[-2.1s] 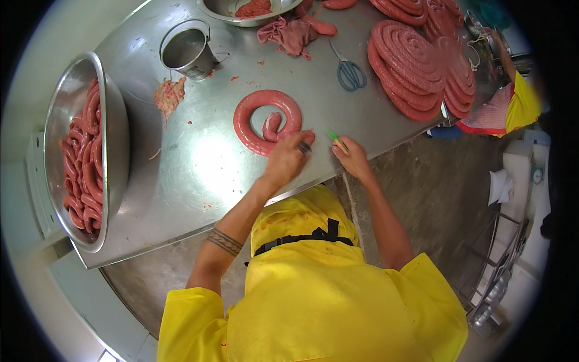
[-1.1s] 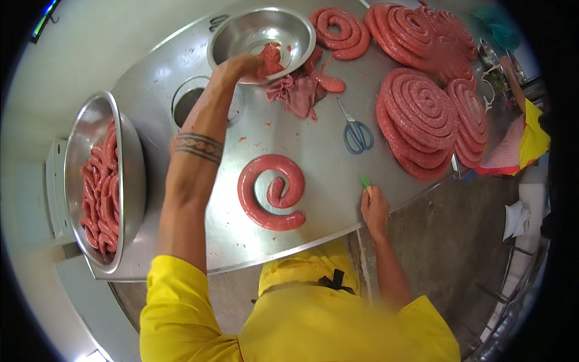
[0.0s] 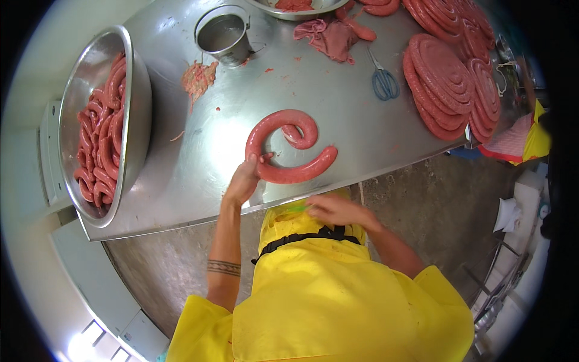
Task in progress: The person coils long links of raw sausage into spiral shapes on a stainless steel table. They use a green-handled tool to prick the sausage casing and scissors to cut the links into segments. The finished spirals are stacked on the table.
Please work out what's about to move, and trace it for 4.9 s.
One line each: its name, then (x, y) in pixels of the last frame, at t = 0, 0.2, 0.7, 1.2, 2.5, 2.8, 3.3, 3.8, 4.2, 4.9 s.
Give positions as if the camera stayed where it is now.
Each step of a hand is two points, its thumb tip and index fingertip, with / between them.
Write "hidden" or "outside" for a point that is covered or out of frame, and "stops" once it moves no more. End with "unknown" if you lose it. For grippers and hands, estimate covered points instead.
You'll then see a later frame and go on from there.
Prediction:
long pink sausage link: (254, 149) (252, 158) (253, 162) (247, 159) (235, 164) (235, 162) (236, 181) (243, 174) (302, 185) (360, 156)
green needle tool wound with twine: (306, 208) (253, 223) (238, 148) (418, 89) (246, 145) (244, 141) (235, 160) (388, 90) (379, 124) (395, 222)
left hand: (256, 153)/(266, 157) (250, 163)/(265, 162) (240, 155)/(260, 163) (251, 163)/(261, 172) (236, 170)/(232, 162) (242, 170)/(245, 173) (230, 176)/(222, 167) (247, 185)/(251, 189) (318, 178)/(328, 181) (353, 154)/(355, 160)
right hand: (308, 213)/(308, 208) (253, 224)/(253, 221) (232, 134)/(231, 136) (435, 69)/(429, 59) (249, 152)/(245, 136) (248, 143)/(249, 128) (251, 170)/(240, 160) (402, 72)/(390, 73) (379, 115)/(373, 116) (399, 211)/(394, 208)

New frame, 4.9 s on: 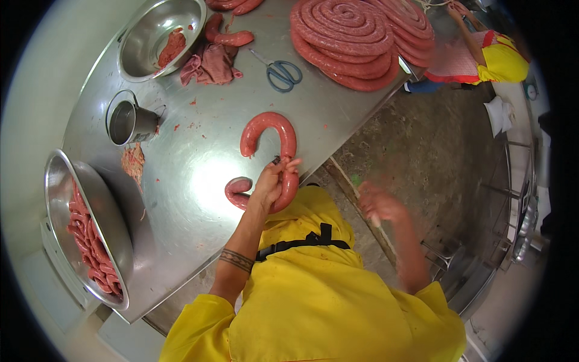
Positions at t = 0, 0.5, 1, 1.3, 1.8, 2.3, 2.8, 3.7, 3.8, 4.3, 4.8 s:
long pink sausage link: (289, 160) (279, 148) (273, 154) (274, 146) (257, 160) (264, 158) (274, 193) (201, 122) (201, 122) (195, 128) (191, 134)
green needle tool wound with twine: (366, 199) (292, 135) (301, 140) (269, 139) (341, 155) (256, 149) (404, 97) (278, 117) (277, 118) (271, 146) (271, 146)
left hand: (288, 158)/(292, 162) (279, 152)/(286, 158) (265, 159)/(265, 158) (279, 158)/(281, 160) (254, 167)/(258, 167) (261, 168)/(270, 175) (271, 203)/(268, 205) (193, 156)/(176, 156) (200, 163)/(184, 165) (206, 204)/(211, 201) (225, 230)/(233, 228)
right hand: (365, 187)/(359, 186) (295, 138)/(290, 133) (301, 142)/(297, 131) (282, 137)/(274, 126) (330, 148)/(329, 146) (269, 130)/(260, 128) (402, 76)/(399, 75) (277, 119)/(280, 107) (280, 121)/(281, 108) (235, 187)/(231, 183) (217, 208)/(220, 215)

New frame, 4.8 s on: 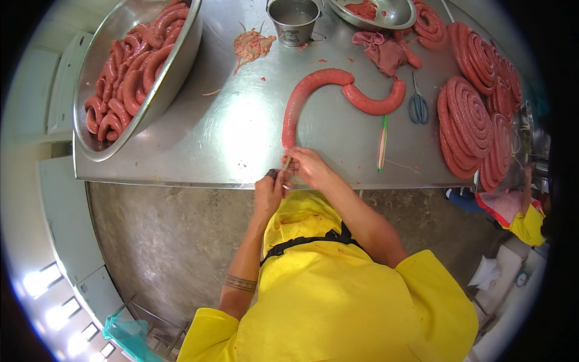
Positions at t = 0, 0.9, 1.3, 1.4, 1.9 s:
left hand: (279, 171)/(285, 176) (301, 152)/(319, 161) (284, 111)/(291, 122) (281, 109)/(287, 122) (276, 108)/(284, 119)
right hand: (290, 148)/(287, 157) (300, 165)/(298, 172) (294, 150)/(294, 158) (288, 151)/(290, 159) (284, 160)/(287, 165)

